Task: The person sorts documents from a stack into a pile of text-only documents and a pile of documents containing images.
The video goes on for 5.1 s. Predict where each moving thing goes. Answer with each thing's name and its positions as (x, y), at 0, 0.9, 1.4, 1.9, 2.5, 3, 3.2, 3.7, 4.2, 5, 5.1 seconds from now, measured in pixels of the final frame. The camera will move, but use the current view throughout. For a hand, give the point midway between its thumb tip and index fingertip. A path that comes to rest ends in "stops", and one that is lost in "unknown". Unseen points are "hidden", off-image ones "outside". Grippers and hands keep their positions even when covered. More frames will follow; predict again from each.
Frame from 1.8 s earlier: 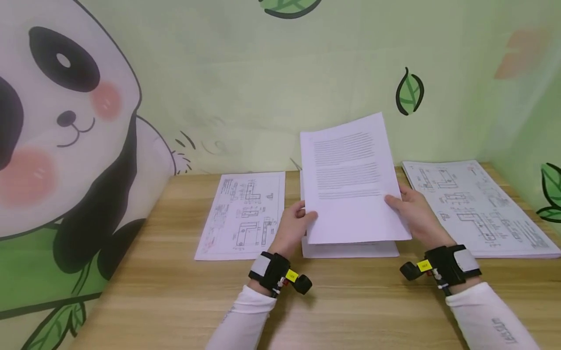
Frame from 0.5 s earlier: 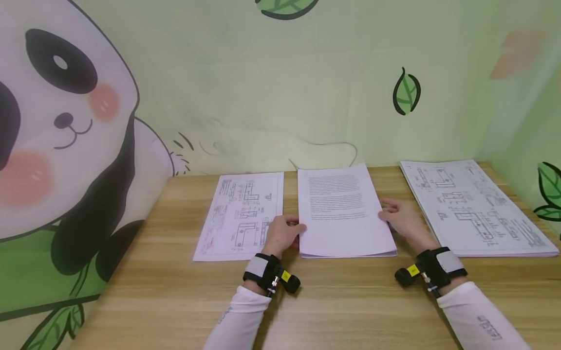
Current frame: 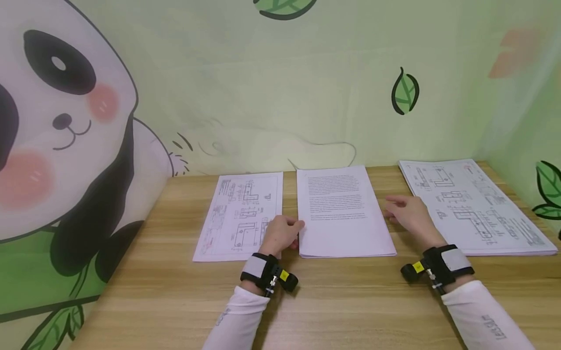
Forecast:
technical drawing sheet: (465, 203) (465, 203) (465, 203) (465, 203) (463, 203) (453, 202) (439, 201) (421, 200) (404, 200) (346, 207) (336, 207)
left hand: (298, 220) (304, 210) (321, 212) (351, 219) (389, 231) (397, 227) (402, 225) (391, 217) (366, 205) (302, 192) (295, 192)
right hand: (375, 197) (457, 186) (488, 203) (482, 205) (482, 204) (475, 203) (466, 201) (442, 192) unknown

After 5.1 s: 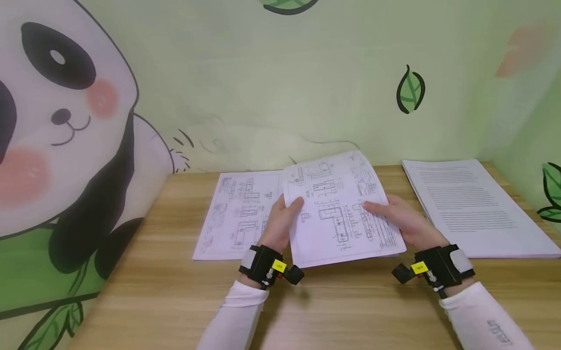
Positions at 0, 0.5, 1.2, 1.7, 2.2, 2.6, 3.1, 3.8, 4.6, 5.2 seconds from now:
technical drawing sheet: (338, 207) (297, 213) (255, 214) (248, 215) stops
left hand: (297, 191) (260, 194) (224, 206) (213, 211) (209, 210) (210, 206) (211, 203) (219, 188) (261, 182) (314, 185)
right hand: (352, 198) (318, 203) (281, 203) (281, 210) (277, 214) (276, 216) (275, 215) (318, 196) (415, 181) (457, 188)

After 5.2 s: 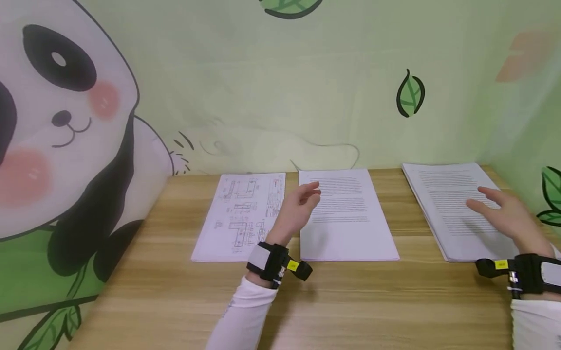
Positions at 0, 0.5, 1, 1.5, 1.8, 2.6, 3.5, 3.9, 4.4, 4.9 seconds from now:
printed text sheet: (466, 208) (466, 208) (466, 208) (467, 208) (466, 208) (446, 207) (425, 194) (385, 170) (358, 177) (344, 197)
left hand: (313, 188) (349, 199) (376, 217) (400, 231) (404, 233) (408, 228) (380, 220) (343, 205) (315, 206) (303, 214)
right hand: (457, 191) (479, 205) (482, 208) (483, 206) (484, 206) (475, 207) (447, 190) (401, 183) (378, 188) (368, 200)

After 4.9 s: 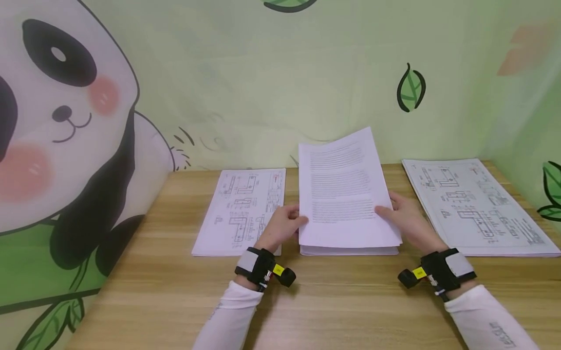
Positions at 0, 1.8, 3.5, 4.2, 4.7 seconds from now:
technical drawing sheet: (469, 203) (469, 203) hidden (439, 203) (426, 200)
left hand: (303, 209) (304, 210) (394, 232) (401, 221) (385, 217)
right hand: (368, 196) (450, 181) unknown

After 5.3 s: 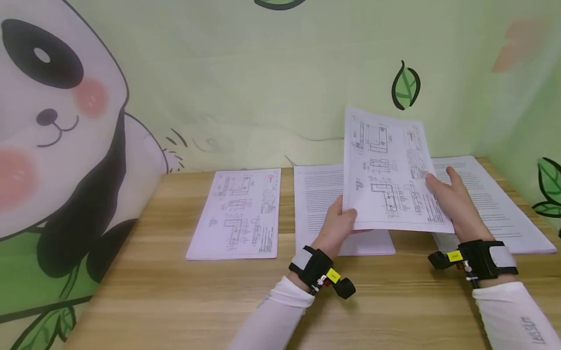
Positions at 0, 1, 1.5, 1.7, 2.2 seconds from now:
technical drawing sheet: (392, 172) (314, 177) (265, 186) (253, 186) (242, 202)
left hand: (348, 198) (274, 195) (229, 199) (219, 202) (207, 210)

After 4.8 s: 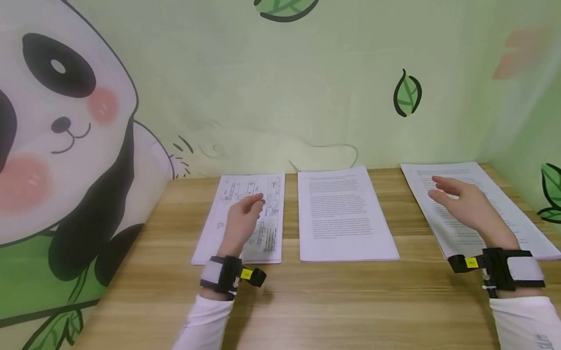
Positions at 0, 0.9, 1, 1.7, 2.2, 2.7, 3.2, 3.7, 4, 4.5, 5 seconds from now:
printed text sheet: (465, 208) (465, 208) (465, 208) (465, 208) (462, 207) (448, 207) (442, 194) (398, 171) (371, 177) (346, 196) (344, 210)
left hand: (262, 196) (365, 212) (374, 217) (423, 234) (424, 233) (417, 226) (400, 218) (356, 204) (328, 207) (302, 214) (301, 224)
right hand: (415, 183) (478, 197) (479, 199) (489, 202) (489, 201) (480, 203) unknown

